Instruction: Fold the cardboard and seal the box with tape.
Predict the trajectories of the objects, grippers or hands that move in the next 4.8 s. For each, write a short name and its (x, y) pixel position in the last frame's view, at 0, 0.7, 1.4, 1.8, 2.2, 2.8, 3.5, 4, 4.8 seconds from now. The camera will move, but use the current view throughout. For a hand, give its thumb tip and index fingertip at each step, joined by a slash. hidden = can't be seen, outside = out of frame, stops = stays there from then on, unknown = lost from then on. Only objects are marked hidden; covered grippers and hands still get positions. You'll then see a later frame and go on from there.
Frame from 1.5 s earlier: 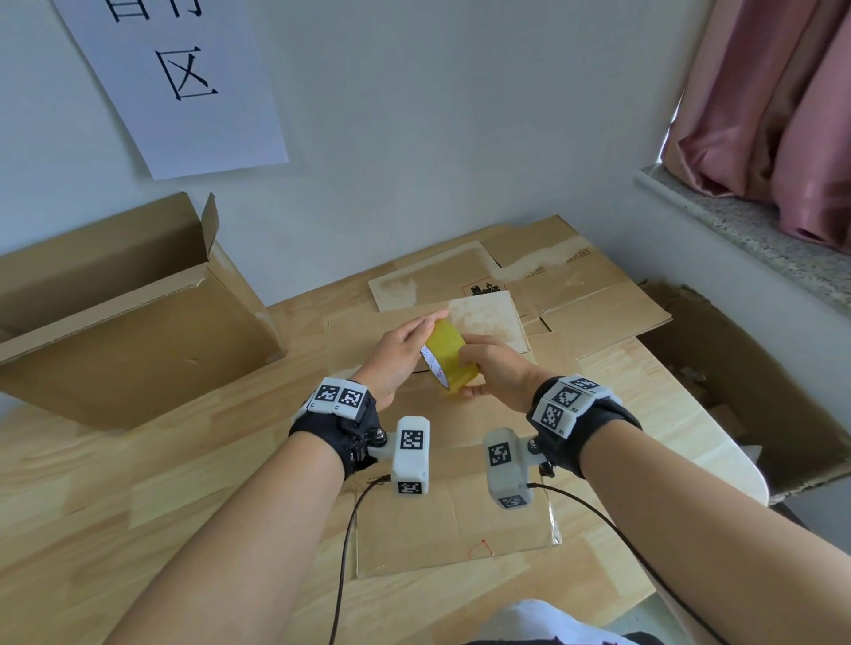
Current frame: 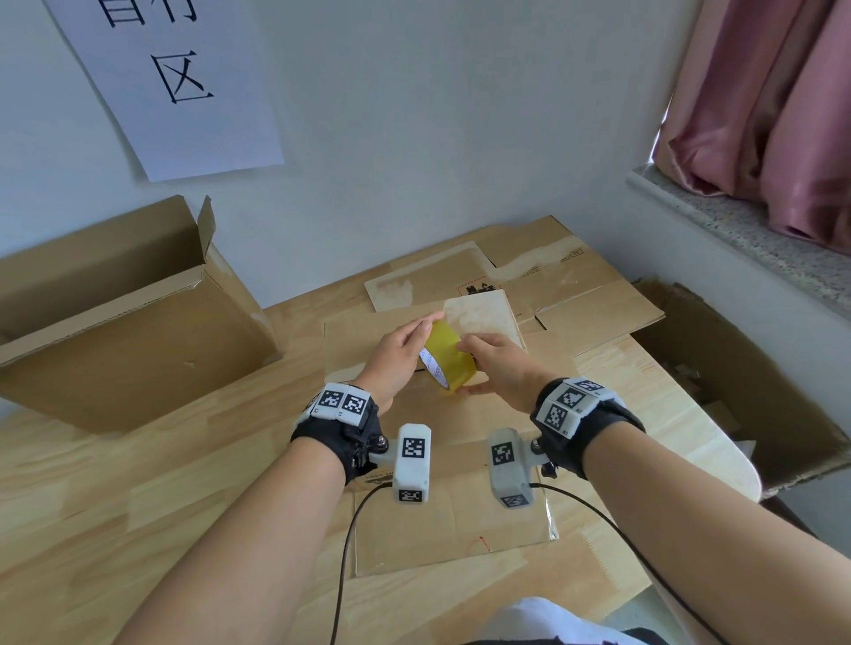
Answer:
left hand: (429, 320)/(448, 311) (431, 318)/(452, 312) (425, 348)/(441, 307) (416, 350)/(436, 318) stops
right hand: (457, 346)/(444, 354) (462, 351)/(447, 362) (453, 334)/(451, 347) (458, 350)/(448, 357) (458, 352)/(455, 355) (445, 361)/(437, 360) (442, 357)/(435, 354) (451, 363)/(437, 355) (445, 356)/(435, 353)

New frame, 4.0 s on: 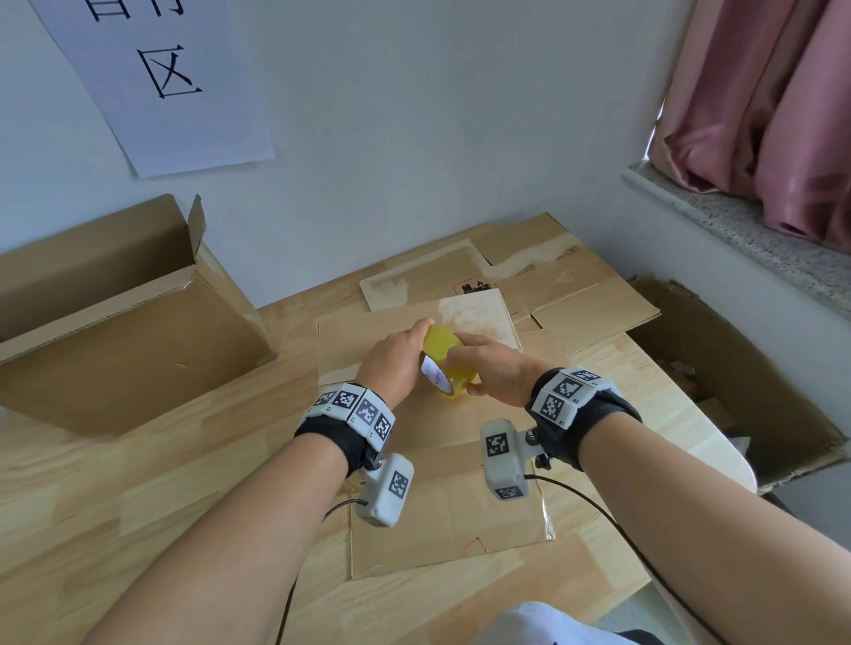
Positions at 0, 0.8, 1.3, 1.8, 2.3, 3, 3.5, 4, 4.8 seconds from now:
yellow tape roll: (445, 359) (445, 360) (443, 359) (450, 352) (446, 335) (438, 319) (455, 317) (432, 291) (454, 327)
left hand: (412, 352)/(431, 317) (412, 352)/(432, 317) (412, 353)/(429, 318) (425, 335)/(445, 304) (433, 330)/(430, 339) (422, 311)/(424, 325) (424, 305)/(442, 270) (417, 285)/(421, 287) (442, 336)/(464, 272)
right hand: (447, 364)/(433, 355) (441, 357)/(430, 354) (460, 361)/(456, 363) (450, 343)/(442, 349) (460, 329)/(446, 332) (455, 309)/(451, 316) (449, 290)/(446, 302) (445, 267)/(438, 279) (459, 308)/(453, 324)

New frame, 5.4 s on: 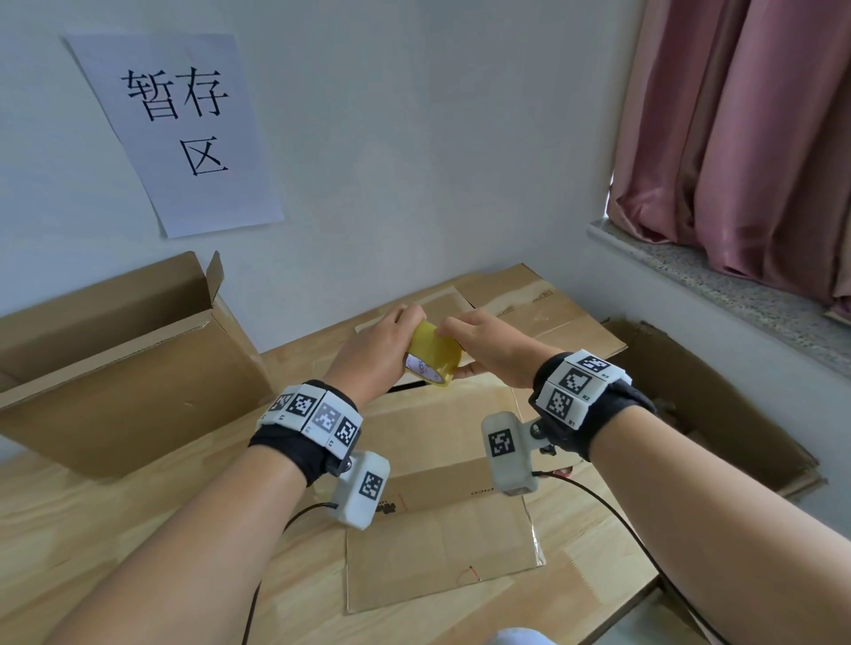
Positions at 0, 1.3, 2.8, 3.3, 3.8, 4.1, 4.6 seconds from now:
right hand: (437, 329)/(430, 348) (431, 334)/(419, 351) (424, 331)/(419, 346) (433, 328)/(422, 341) (440, 336)/(440, 341) (423, 333)/(420, 345) (450, 345)/(439, 344)

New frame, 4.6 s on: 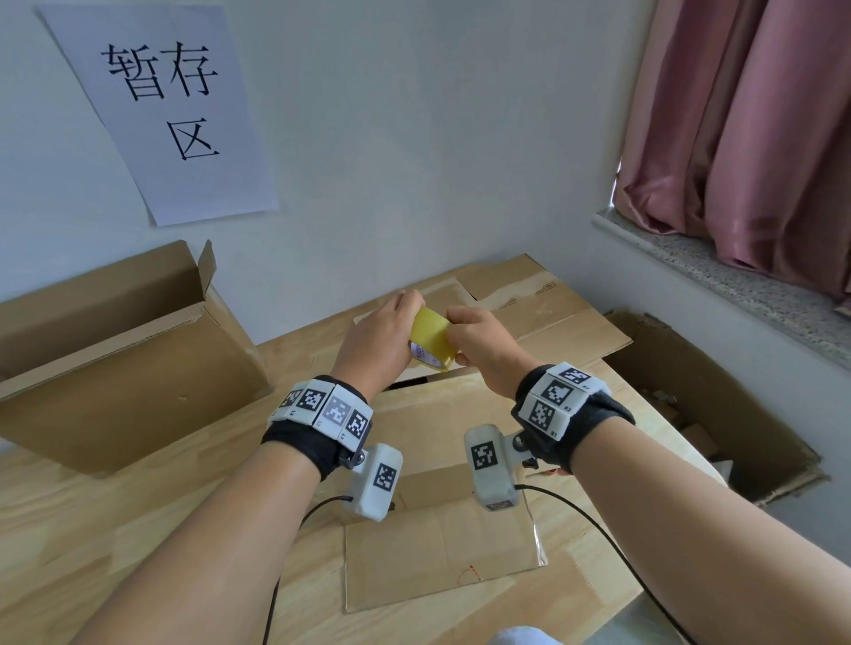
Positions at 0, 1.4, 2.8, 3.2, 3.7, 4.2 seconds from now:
left hand: (398, 333)/(413, 316) (390, 333)/(417, 297) (393, 336)/(422, 306) (391, 333)/(423, 300) stops
right hand: (453, 343)/(443, 343) (419, 343)/(409, 348) (421, 357)/(412, 348) (417, 356)/(410, 345) stops

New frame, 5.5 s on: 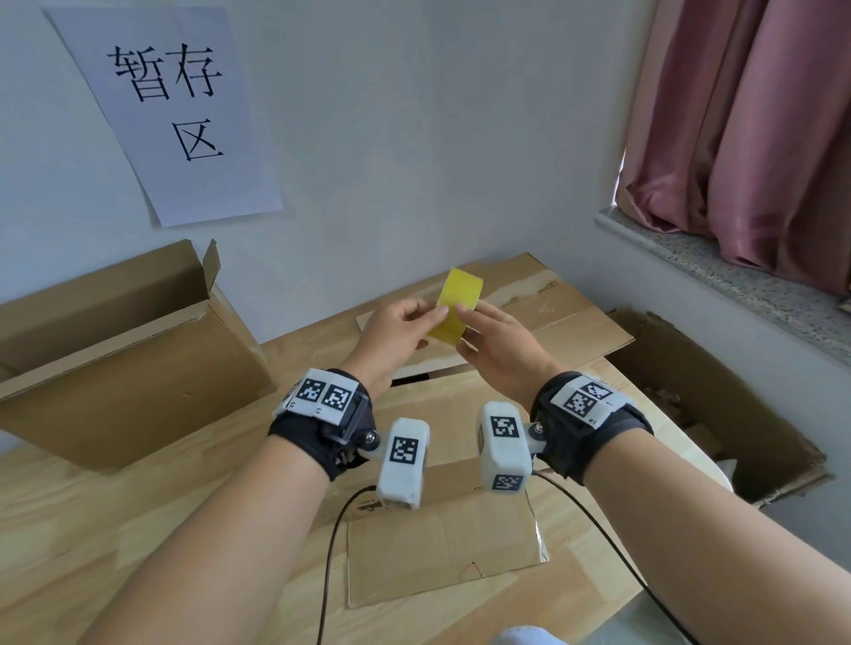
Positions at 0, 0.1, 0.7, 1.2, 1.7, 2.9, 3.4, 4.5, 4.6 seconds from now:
yellow tape roll: (455, 306) (453, 312) (455, 333) (469, 329) (468, 322) (474, 378) (459, 359) (463, 332) (468, 332)
left hand: (446, 305)/(447, 315) (445, 305)/(446, 320) (442, 325)/(461, 321) (451, 312)/(447, 310) (452, 305)/(451, 307) (450, 352)/(445, 354) (447, 329)/(445, 334) (436, 302)/(447, 306) (448, 301)/(452, 308)
right hand: (456, 306)/(445, 299) (455, 314)/(444, 306) (445, 293)/(449, 309) (465, 286)/(476, 308) (463, 286)/(473, 308) (460, 325)/(472, 347) (481, 301)/(477, 318) (445, 339)/(461, 347) (449, 333)/(464, 344)

